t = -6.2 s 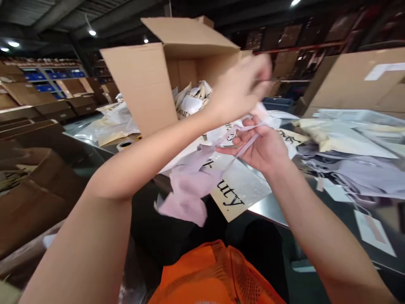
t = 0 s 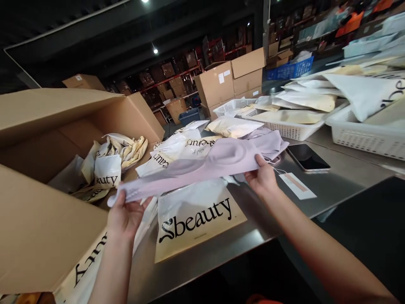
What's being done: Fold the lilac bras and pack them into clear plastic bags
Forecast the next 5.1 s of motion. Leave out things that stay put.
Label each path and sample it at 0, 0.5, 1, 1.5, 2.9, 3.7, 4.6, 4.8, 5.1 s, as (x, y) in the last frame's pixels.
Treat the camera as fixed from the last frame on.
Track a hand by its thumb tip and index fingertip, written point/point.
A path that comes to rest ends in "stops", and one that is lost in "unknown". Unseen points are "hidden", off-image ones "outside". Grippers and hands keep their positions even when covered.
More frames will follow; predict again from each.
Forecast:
lilac bra: (204, 164) (205, 212) (199, 205) (198, 209) (202, 206) (207, 203) (209, 207) stops
left hand: (127, 194)/(126, 181) (125, 274)/(123, 263) (107, 248)/(123, 255) (138, 219)/(152, 222) (190, 203)/(191, 209) (203, 206)/(205, 211) (200, 216)/(204, 223) (202, 219)/(207, 227) (215, 233)/(218, 243)
right hand: (255, 156)/(254, 154) (292, 188)/(283, 181) (249, 165)/(239, 163) (235, 186)/(229, 175) (194, 199)/(199, 205) (202, 191)/(205, 196) (199, 204)/(204, 208) (199, 209)/(199, 210) (208, 177)/(211, 183)

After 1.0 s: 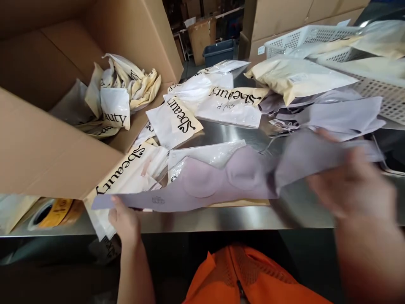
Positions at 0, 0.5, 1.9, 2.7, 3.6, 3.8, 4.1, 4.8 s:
lilac bra: (225, 179) (221, 183) (222, 175) (230, 176) (231, 179) (232, 179) (235, 182) (234, 178)
left hand: (117, 192)/(134, 200) (148, 176)/(164, 179) (210, 171)/(209, 176) (226, 179)/(227, 184) (219, 187)/(222, 195) (221, 190)/(225, 201) (233, 208)/(234, 219) (235, 198)/(230, 214)
right hand: (342, 148)/(311, 139) (295, 174)/(284, 154) (217, 168)/(219, 175) (231, 163)/(232, 169) (223, 176)/(226, 181) (221, 182)/(221, 183) (246, 147)/(245, 156) (230, 161)/(237, 186)

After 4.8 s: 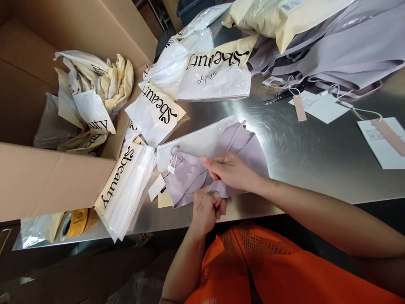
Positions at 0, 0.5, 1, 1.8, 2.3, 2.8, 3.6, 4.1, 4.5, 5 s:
lilac bra: (216, 169) (217, 170) (216, 169) (215, 170) (215, 172) (214, 172) (206, 172) (201, 175) (202, 179) (204, 177)
left hand: (219, 193)/(214, 211) (215, 189)/(212, 211) (206, 190)/(201, 206) (204, 190)/(206, 202) (190, 195)/(198, 215) (194, 196)/(196, 211) (180, 200)/(184, 206) (185, 187)/(185, 176) (190, 171)/(197, 172) (176, 160)/(177, 168)
right hand: (200, 156)/(218, 180) (198, 176)/(204, 184) (199, 166)/(207, 181) (200, 182)/(207, 188) (294, 71)/(265, 89) (294, 72)/(266, 91) (208, 166)/(212, 165) (199, 177)/(206, 179) (203, 170)/(210, 173) (202, 187)/(219, 191)

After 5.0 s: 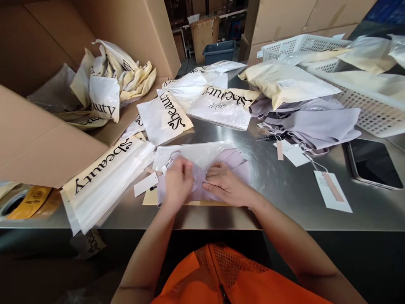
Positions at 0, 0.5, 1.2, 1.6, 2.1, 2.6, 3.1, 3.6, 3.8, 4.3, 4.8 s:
lilac bra: (204, 180) (203, 180) (216, 183) (226, 193) (217, 181) (204, 181) stops
left hand: (182, 159)/(181, 167) (207, 175)/(198, 189) (178, 206)/(175, 215) (205, 209)/(200, 216) (161, 177)/(180, 199) (201, 192)/(201, 202) (198, 201)/(200, 205) (199, 201)/(200, 207) (199, 207)/(200, 209) (195, 196)/(196, 203) (193, 196)/(196, 203)
right hand: (203, 186)/(214, 194) (205, 185)/(211, 195) (200, 203)/(214, 210) (207, 201)/(220, 204) (201, 193)/(214, 198) (202, 186)/(202, 200) (198, 188)/(200, 203) (199, 188)/(201, 205) (199, 188)/(201, 204) (197, 193)/(201, 206) (197, 199)/(210, 207)

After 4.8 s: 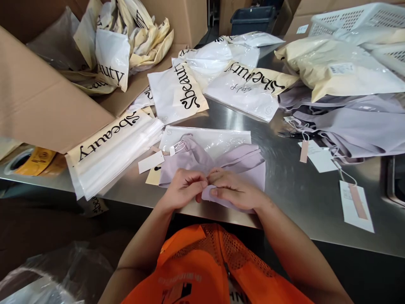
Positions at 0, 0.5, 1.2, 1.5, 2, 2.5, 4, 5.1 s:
left hand: (202, 185)/(204, 194) (197, 191)/(200, 196) (210, 185)/(209, 188) (213, 178)/(206, 189) (216, 176)/(209, 184) (216, 175)/(212, 185) (211, 183)/(207, 190) (220, 176)/(206, 196)
right hand: (208, 191)/(219, 201) (208, 190)/(220, 200) (211, 180)/(214, 192) (227, 168)/(223, 163) (229, 169)/(229, 169) (229, 170)/(229, 170) (222, 172)/(224, 175) (217, 187)/(218, 190)

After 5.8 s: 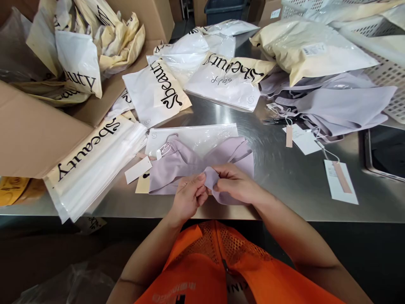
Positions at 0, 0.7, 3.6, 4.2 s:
lilac bra: (202, 170) (200, 167) hidden (213, 179)
right hand: (214, 188)/(208, 190) (212, 191)/(205, 192) (283, 224)/(276, 175) (244, 214)/(246, 210)

